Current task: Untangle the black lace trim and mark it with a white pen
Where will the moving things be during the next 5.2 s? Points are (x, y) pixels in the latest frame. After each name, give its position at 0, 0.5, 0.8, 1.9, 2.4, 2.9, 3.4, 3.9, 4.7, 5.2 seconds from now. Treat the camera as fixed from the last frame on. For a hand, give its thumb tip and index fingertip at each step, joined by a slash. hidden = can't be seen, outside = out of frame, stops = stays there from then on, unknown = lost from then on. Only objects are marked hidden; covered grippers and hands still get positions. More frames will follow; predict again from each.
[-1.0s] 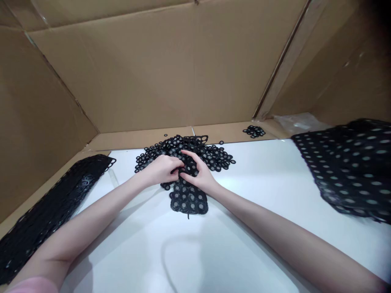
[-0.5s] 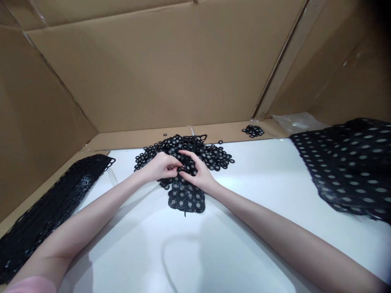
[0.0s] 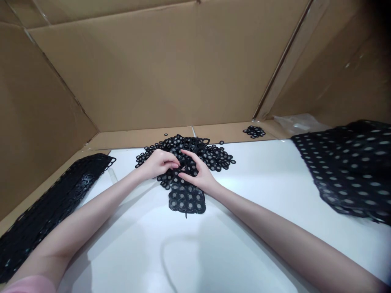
black perforated lace strip: (186, 187) (178, 179) (178, 179) (179, 186) (177, 187) (179, 191) (178, 185) (181, 184) (186, 175) (185, 175)
left hand: (178, 163)/(179, 167) (160, 137)/(159, 137) (167, 147)/(167, 148) (185, 171)/(188, 168) (183, 164)/(184, 170) (183, 167)/(184, 172) (155, 133)/(159, 141) (184, 166)/(185, 167) (179, 159)/(183, 151) (185, 169)/(186, 159)
right hand: (181, 173)/(181, 151) (182, 171)/(183, 151) (182, 169)/(185, 150) (182, 175)/(182, 147) (182, 175)/(178, 150) (184, 175)/(180, 149) (183, 175)/(178, 150) (184, 171)/(186, 146) (190, 161)/(195, 144) (184, 168)/(188, 148)

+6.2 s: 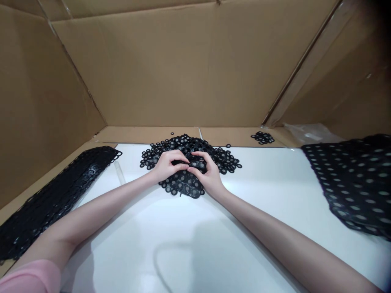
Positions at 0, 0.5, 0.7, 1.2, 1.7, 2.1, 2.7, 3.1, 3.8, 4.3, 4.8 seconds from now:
black perforated lace strip: (188, 176) (186, 174) (184, 173) (187, 172) (190, 178) (190, 177) (185, 176) (183, 176) (188, 167) stops
left hand: (190, 165)/(190, 165) (187, 159)/(185, 159) (180, 145)/(177, 144) (178, 145)/(185, 139) (196, 172)/(197, 166) (196, 164)/(197, 163) (193, 162)/(190, 164) (193, 159)/(189, 164) (174, 140)/(179, 140) (190, 166)/(192, 159) (189, 164)/(188, 165)
right hand: (189, 167)/(192, 155) (186, 168)/(191, 155) (188, 168)/(191, 154) (190, 167)/(194, 148) (189, 172)/(193, 145) (189, 169)/(193, 145) (188, 173)/(186, 150) (188, 172)/(184, 151) (196, 162)/(198, 145) (191, 165)/(199, 146) (189, 168)/(193, 147)

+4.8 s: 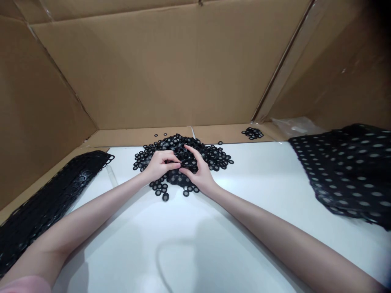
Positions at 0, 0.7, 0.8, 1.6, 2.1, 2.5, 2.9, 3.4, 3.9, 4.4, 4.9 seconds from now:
black perforated lace strip: (183, 167) (183, 166) (183, 166) (183, 166) (184, 167) (183, 167) (182, 167) (179, 167) (184, 169) (182, 177) (181, 178)
left hand: (181, 163)/(180, 165) (179, 165)/(178, 164) (178, 166)/(177, 165) (177, 155)/(179, 153) (179, 162)/(180, 164) (177, 162)/(177, 166) (176, 162)/(177, 165) (153, 132)/(153, 135) (180, 159)/(186, 155) (188, 164)/(186, 172) (186, 162)/(182, 172)

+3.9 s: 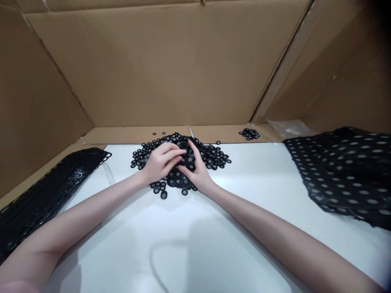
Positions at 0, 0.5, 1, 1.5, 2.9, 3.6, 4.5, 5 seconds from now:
black perforated lace strip: (183, 167) (180, 175) (180, 175) (180, 173) (180, 158) (185, 162) stops
left hand: (179, 156)/(185, 153) (187, 162)/(185, 169) (185, 160)/(181, 169) (185, 161)/(186, 168) (167, 147)/(173, 141) (176, 161)/(181, 161) (180, 165)/(180, 162) (181, 163)/(181, 160)
right hand: (180, 165)/(188, 140) (182, 172)/(179, 146) (181, 173)/(177, 146) (178, 172)/(180, 145) (186, 157)/(193, 142) (179, 167)/(187, 145) (180, 166)/(184, 150) (181, 167)/(184, 150)

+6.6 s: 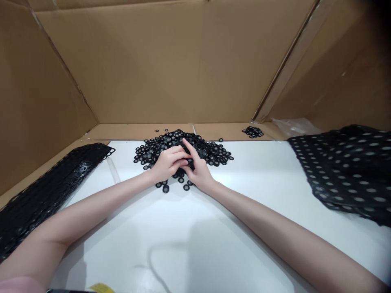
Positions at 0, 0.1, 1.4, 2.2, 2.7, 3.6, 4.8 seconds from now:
black perforated lace strip: (186, 161) (186, 161) (179, 154) (188, 155) (188, 156) (185, 156) (186, 159)
left hand: (187, 159)/(192, 161) (186, 159)/(191, 162) (160, 121)/(162, 126) (181, 156)/(183, 154) (183, 159)/(183, 158) (173, 143)/(177, 146) (185, 155)/(189, 161)
right hand: (184, 165)/(183, 140) (184, 165)/(182, 141) (182, 165)/(183, 141) (182, 160)/(189, 142) (182, 161)/(186, 145) (181, 163)/(181, 148) (185, 165)/(183, 139)

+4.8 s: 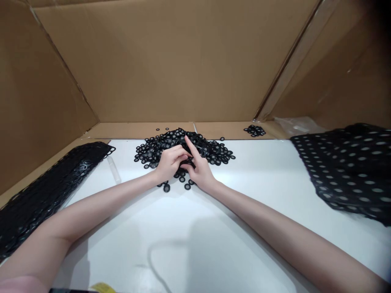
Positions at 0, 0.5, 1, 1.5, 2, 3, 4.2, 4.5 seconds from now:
black perforated lace strip: (187, 158) (182, 153) (184, 147) (194, 147) (191, 148) (189, 150) (190, 152) (191, 152)
left hand: (186, 154)/(190, 160) (181, 141)/(183, 144) (166, 136)/(169, 134) (185, 159)/(191, 152) (184, 158)/(188, 150) (182, 155)/(186, 147) (183, 151)/(188, 153) (187, 162)/(190, 156)
right hand: (186, 164)/(185, 138) (186, 159)/(184, 137) (188, 153)/(195, 134) (192, 149)/(199, 135) (185, 158)/(194, 137) (186, 161)/(189, 135) (181, 165)/(187, 139) (180, 164)/(188, 139)

